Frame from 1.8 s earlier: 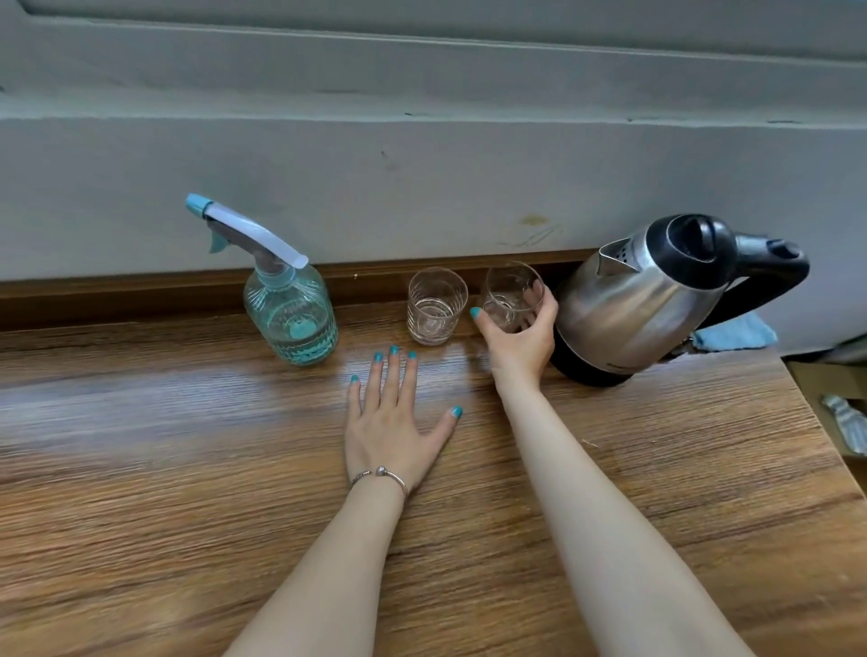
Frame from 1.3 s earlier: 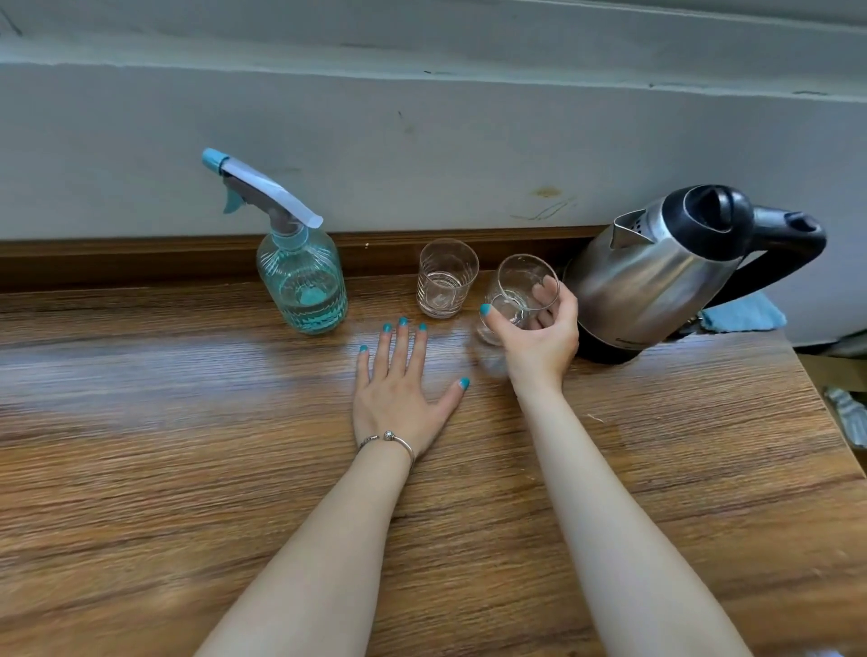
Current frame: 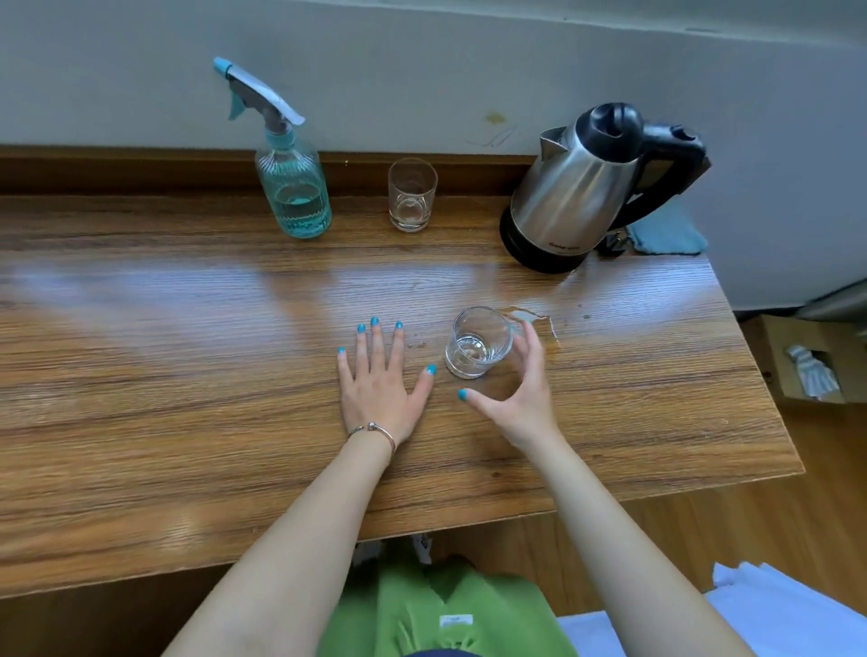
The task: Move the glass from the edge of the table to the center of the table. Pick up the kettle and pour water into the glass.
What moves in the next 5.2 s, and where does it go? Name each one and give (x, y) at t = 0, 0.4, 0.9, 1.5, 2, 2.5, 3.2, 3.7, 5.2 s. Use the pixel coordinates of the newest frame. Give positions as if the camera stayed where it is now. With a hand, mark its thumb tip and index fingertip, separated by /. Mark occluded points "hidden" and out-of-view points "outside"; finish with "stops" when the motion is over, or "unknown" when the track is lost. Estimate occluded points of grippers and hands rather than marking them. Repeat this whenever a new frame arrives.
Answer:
left hand: (426, 367)/(394, 324) (466, 432)/(412, 387) (608, 398)/(570, 360) (580, 259)/(508, 232) (580, 260)/(508, 233) (582, 259)/(506, 235) (605, 280)/(518, 248) (586, 393)/(526, 355) (491, 408)/(420, 372)
right hand: (459, 395)/(519, 322) (527, 388)/(554, 319) (666, 257)/(688, 211) (632, 167)/(637, 124) (635, 160)/(651, 118) (643, 154)/(657, 116) (712, 163)/(724, 128) (759, 267)/(778, 223) (701, 352)/(712, 329)

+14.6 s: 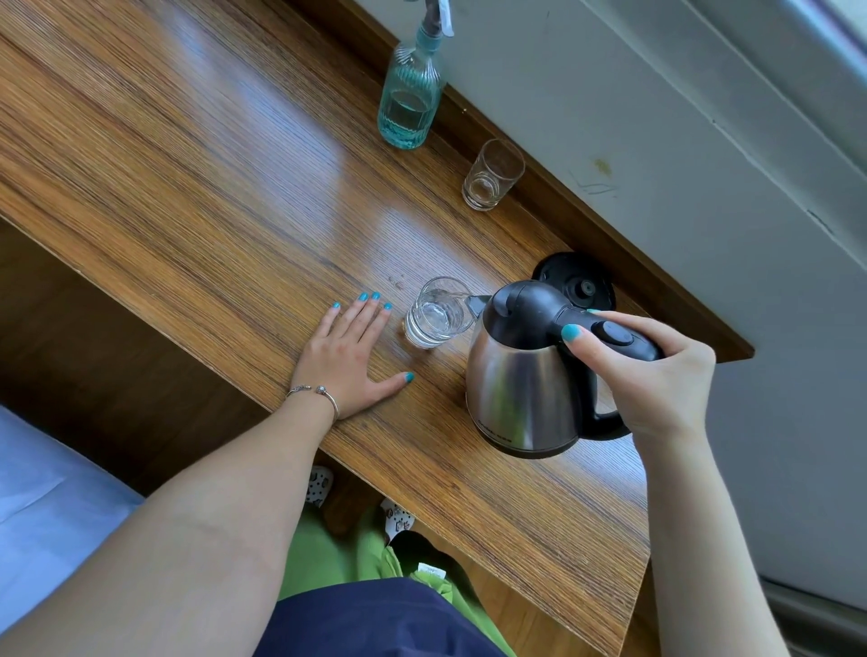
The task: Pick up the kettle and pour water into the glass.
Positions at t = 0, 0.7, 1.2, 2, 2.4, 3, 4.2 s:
right hand: (568, 329)/(594, 314) (572, 337)/(599, 317) (567, 327)/(596, 309) (568, 328)/(596, 309) (569, 327)/(592, 309) (580, 354)/(614, 337) (609, 388)/(634, 363)

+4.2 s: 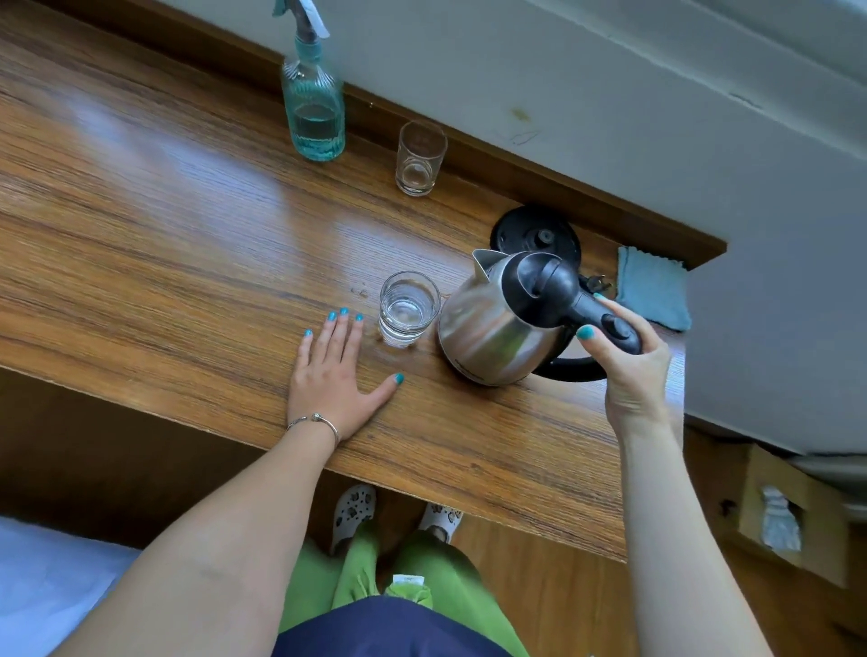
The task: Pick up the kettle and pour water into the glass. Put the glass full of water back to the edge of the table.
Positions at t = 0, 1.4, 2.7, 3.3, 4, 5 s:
clear drinking glass: (408, 307) (410, 309) (420, 238) (457, 203) (473, 181) (479, 176)
left hand: (396, 373)/(353, 316) (348, 271)/(352, 221) (361, 258)/(363, 212) stops
right hand: (581, 329)/(599, 297) (364, 302)/(434, 311) (389, 223)/(442, 240) (425, 190)/(472, 209) (444, 169)/(486, 187) (440, 172)/(496, 182)

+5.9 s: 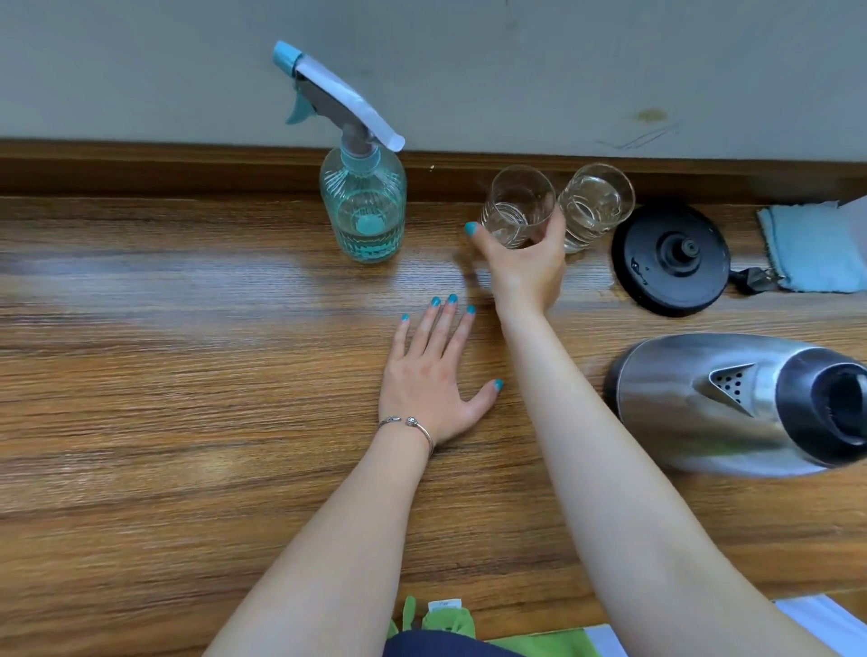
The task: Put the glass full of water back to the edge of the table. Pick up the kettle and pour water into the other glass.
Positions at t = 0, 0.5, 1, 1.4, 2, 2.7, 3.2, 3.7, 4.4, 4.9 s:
clear drinking glass: (516, 207) (539, 270) (578, 453) (596, 486) stops
left hand: (492, 376)/(462, 309) (492, 376)/(464, 308) (480, 381)/(465, 313) (526, 517)/(510, 450) (561, 521)/(512, 491) (561, 510)/(512, 490) (573, 516)/(510, 492) (570, 510)/(516, 488) (598, 524)/(514, 472) (597, 524)/(516, 476)
right hand: (470, 221)/(545, 195) (499, 280)/(554, 254) (533, 471)/(598, 426) (556, 518)/(609, 448) (639, 559)/(653, 472) outside (851, 438)/outside outside outside outside

